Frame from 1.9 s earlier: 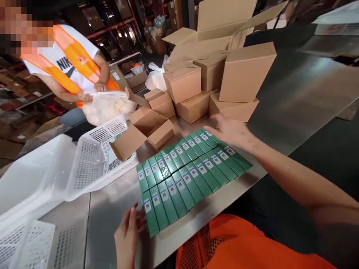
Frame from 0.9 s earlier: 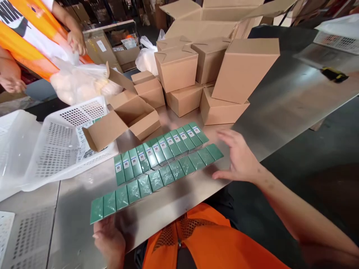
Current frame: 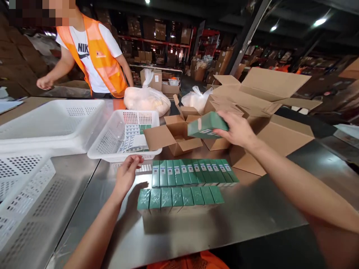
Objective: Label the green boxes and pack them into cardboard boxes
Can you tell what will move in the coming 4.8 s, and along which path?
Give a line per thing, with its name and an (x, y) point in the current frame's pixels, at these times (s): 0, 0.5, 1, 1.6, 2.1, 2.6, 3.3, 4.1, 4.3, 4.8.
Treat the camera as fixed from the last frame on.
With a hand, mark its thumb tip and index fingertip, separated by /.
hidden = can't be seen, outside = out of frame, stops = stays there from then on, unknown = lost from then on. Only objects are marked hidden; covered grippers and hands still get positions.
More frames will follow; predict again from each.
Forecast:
bunch of four green boxes: (206, 125) (185, 127) (188, 131) (181, 144) (184, 141) (184, 141) (184, 141) (184, 141) (184, 141) hidden
bunch of four green boxes: (203, 197) (203, 197) (203, 197) (203, 197) (203, 197) (203, 189) (179, 127) (181, 137) (181, 137) hidden
bunch of four green boxes: (160, 200) (160, 200) (160, 200) (160, 200) (160, 200) (160, 200) (160, 200) (160, 200) (170, 201) (190, 130)
right hand: (212, 129)/(212, 113) (185, 127)/(182, 116) (184, 131)/(181, 123) (181, 152)/(175, 138) (203, 217)/(188, 176) (206, 192)/(198, 172) (177, 128)/(174, 117) (170, 186)/(162, 156) (166, 228)/(159, 189) (191, 132)/(188, 119)

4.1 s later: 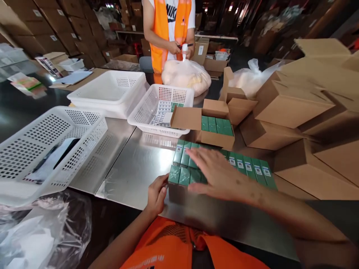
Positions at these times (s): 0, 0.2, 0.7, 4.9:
bunch of four green boxes: (188, 178) (187, 181) (231, 115) hidden
left hand: (163, 185)/(170, 176) (172, 196)/(177, 178) (163, 187)/(174, 179) unknown
right hand: (191, 168)/(189, 138) (179, 201)/(179, 167) (233, 117)/(231, 102) (250, 126)/(246, 123)

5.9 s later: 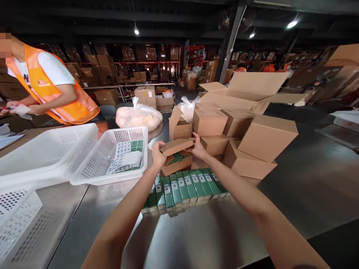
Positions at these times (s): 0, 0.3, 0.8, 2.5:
right hand: (182, 150)/(186, 134) (188, 154)/(183, 144) (187, 156)/(183, 150) unknown

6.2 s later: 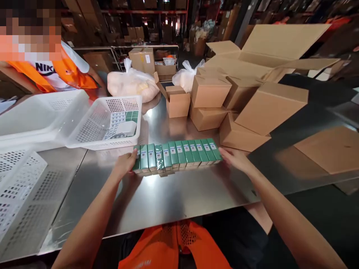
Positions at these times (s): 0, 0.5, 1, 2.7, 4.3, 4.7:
bunch of four green boxes: (206, 151) (214, 165) (215, 163) (198, 164) (170, 128) (170, 130)
bunch of four green boxes: (177, 155) (176, 166) (172, 164) stops
bunch of four green boxes: (148, 158) (136, 164) (137, 168) stops
small cardboard box with lid: (177, 102) (177, 102) (177, 102) (177, 102) (176, 133) (174, 134)
left hand: (136, 148)/(136, 161) (127, 176)/(127, 173) (128, 179)/(125, 171) (122, 140)/(116, 131) (173, 139)/(174, 129) (97, 152)/(97, 142)
right hand: (219, 148)/(221, 156) (215, 171)/(220, 166) (239, 158)/(251, 141) (202, 173)/(197, 151) (164, 130)/(171, 125) (165, 136)/(168, 123)

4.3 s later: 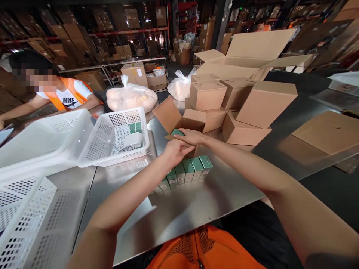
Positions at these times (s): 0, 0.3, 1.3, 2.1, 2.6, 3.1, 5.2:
bunch of four green boxes: (178, 134) (179, 137) (183, 140) stops
bunch of four green boxes: (194, 167) (194, 167) (197, 170) (182, 135) (182, 137) (182, 137) (183, 134)
bunch of four green boxes: (165, 179) (165, 179) (165, 179) (165, 179) (164, 181) (161, 185) (194, 126)
left hand: (186, 145)/(185, 135) (117, 167)/(114, 157) (142, 192)/(149, 190) unknown
right hand: (174, 137)/(178, 132) (176, 143)/(175, 130) (198, 169)/(191, 151) (174, 133)/(177, 126) (165, 192)/(161, 164) (154, 194)/(154, 172) (205, 116)/(194, 120)

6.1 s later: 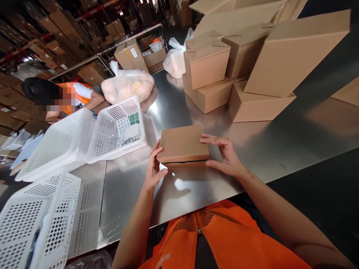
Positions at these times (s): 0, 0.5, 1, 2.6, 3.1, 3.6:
small cardboard box with lid: (183, 146) (183, 144) (212, 165) outside stops
small cardboard box with lid: (294, 56) (294, 56) (294, 56) (295, 54) (176, 153) (170, 161)
left hand: (168, 167)/(162, 147) (168, 158)/(167, 156) (189, 165)/(185, 154) unknown
right hand: (205, 162)/(211, 147) (200, 161)/(199, 157) (225, 199)/(229, 181) (260, 77)/(278, 30) (182, 209)/(189, 175) (185, 182)/(179, 149)

